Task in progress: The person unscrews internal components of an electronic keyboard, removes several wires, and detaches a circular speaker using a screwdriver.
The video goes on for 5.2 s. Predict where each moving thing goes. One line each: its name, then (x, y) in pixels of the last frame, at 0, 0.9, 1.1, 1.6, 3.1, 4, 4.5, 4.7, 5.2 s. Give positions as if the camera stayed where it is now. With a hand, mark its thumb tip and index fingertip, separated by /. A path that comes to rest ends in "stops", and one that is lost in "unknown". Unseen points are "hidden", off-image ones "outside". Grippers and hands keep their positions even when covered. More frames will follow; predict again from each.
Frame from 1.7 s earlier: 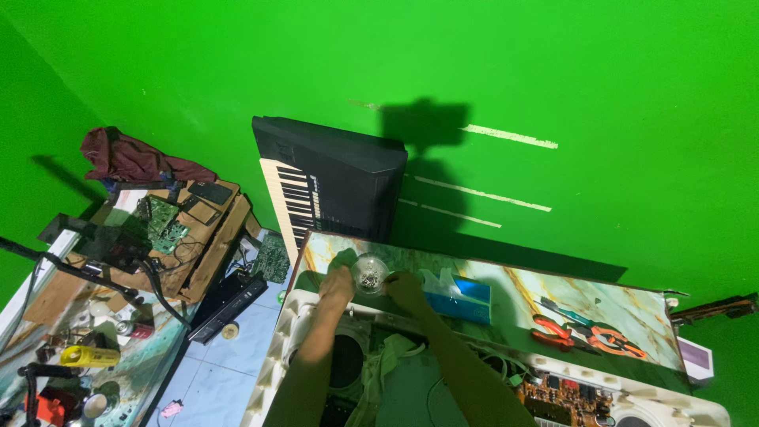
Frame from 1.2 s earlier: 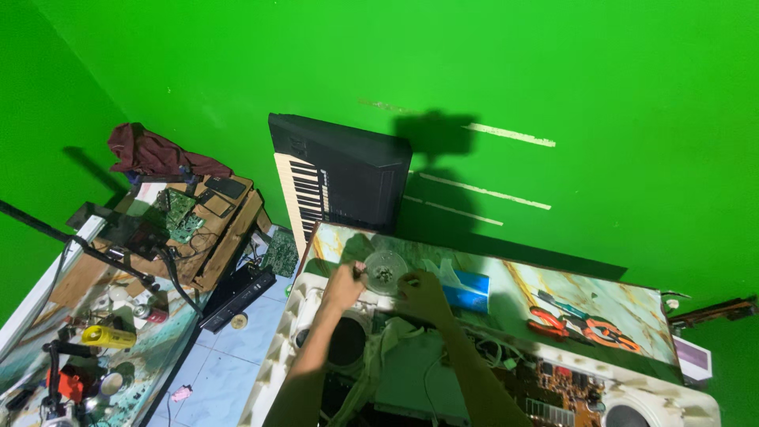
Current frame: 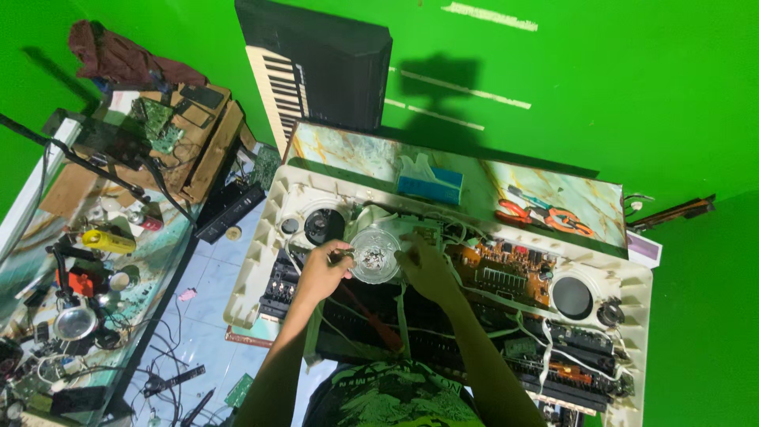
clear plastic bowl of screws: (375, 256) (365, 166) stops
red screwdriver with yellow cap: (378, 326) hidden hidden hidden (363, 307) (405, 333) (429, 316) (443, 304) (478, 297)
left hand: (349, 260)/(351, 250) (343, 166)/(345, 158) (344, 173)/(341, 171) (351, 185)/(342, 183) (358, 313)/(364, 303) (388, 314)/(394, 296) (388, 304)/(395, 288) (392, 294)/(393, 287) (430, 291)/(424, 286)
right hand: (399, 256)/(403, 241) (385, 169)/(384, 169) (383, 164)/(383, 160) (378, 178)/(379, 173) (375, 333)/(379, 318) (405, 357)/(405, 343) (430, 329)/(436, 313) (445, 322)/(459, 312) (476, 303)/(494, 288)

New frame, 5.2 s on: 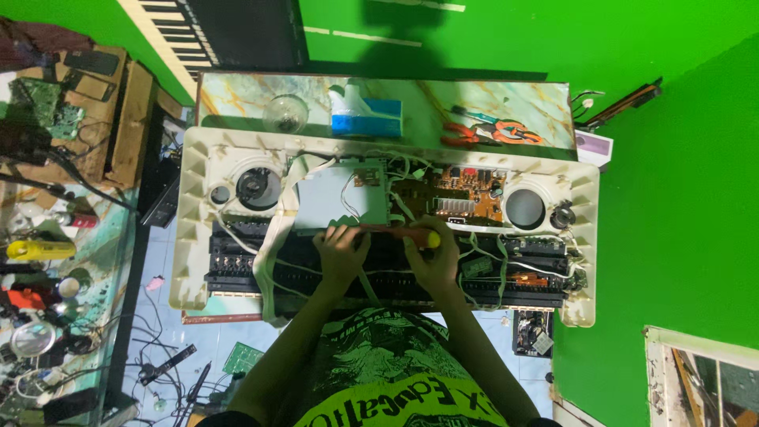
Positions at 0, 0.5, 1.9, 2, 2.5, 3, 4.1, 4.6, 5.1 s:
red screwdriver with yellow cap: (403, 234) (417, 228) (402, 215) (402, 216) (399, 217) (397, 216) (387, 212) stops
right hand: (407, 240)/(422, 221) (410, 229)/(418, 218) (397, 214)/(409, 197) (395, 213)/(406, 201) (392, 213)/(402, 201) (390, 215)/(399, 206) (378, 211)/(386, 197) stops

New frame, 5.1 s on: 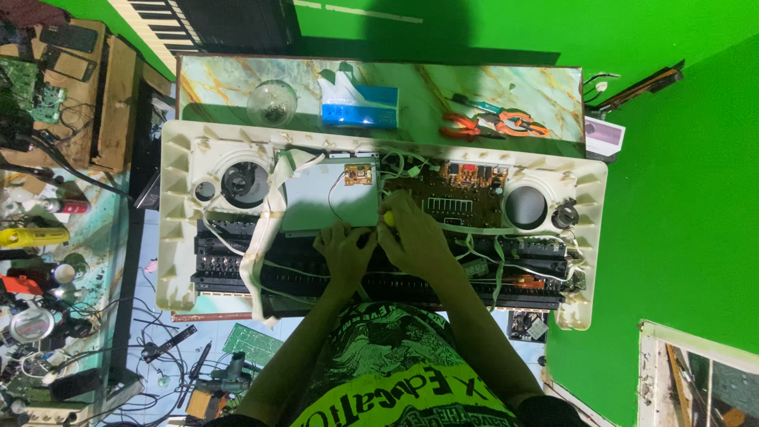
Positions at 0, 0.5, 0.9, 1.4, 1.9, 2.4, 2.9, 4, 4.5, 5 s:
left hand: (375, 236)/(366, 232) (375, 235)/(365, 231) (371, 237)/(363, 230) (373, 236)/(363, 228) (373, 235)/(363, 231) (369, 236)/(362, 229) (371, 234)/(361, 225) (372, 232)/(361, 230) (372, 230)/(360, 229) (361, 234)/(350, 231)
right hand: (378, 225)/(384, 208) (378, 225)/(388, 200) (362, 235)/(371, 221) (371, 232)/(369, 212) (377, 227)/(370, 207) (371, 230)/(368, 208) (371, 226)/(366, 200) (381, 221)/(382, 193) (385, 224)/(379, 201) (413, 219)/(416, 203)

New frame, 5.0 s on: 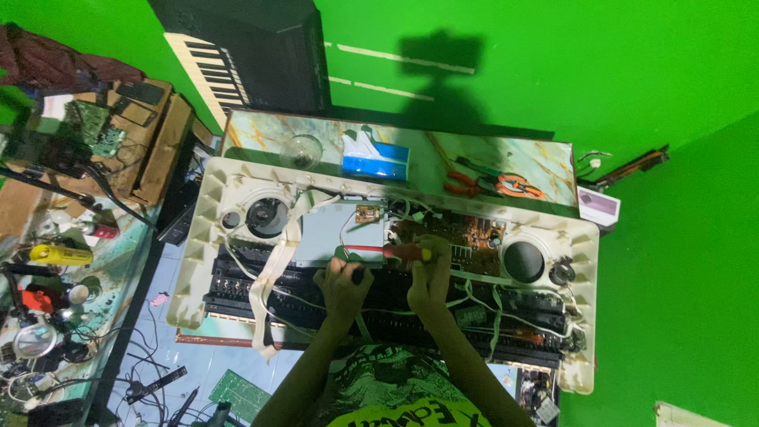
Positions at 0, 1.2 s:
red screwdriver with yellow cap: (395, 251) (332, 276)
left hand: (370, 273)/(360, 269) (370, 299)/(362, 288)
right hand: (419, 258)/(422, 243) (369, 303)/(361, 279)

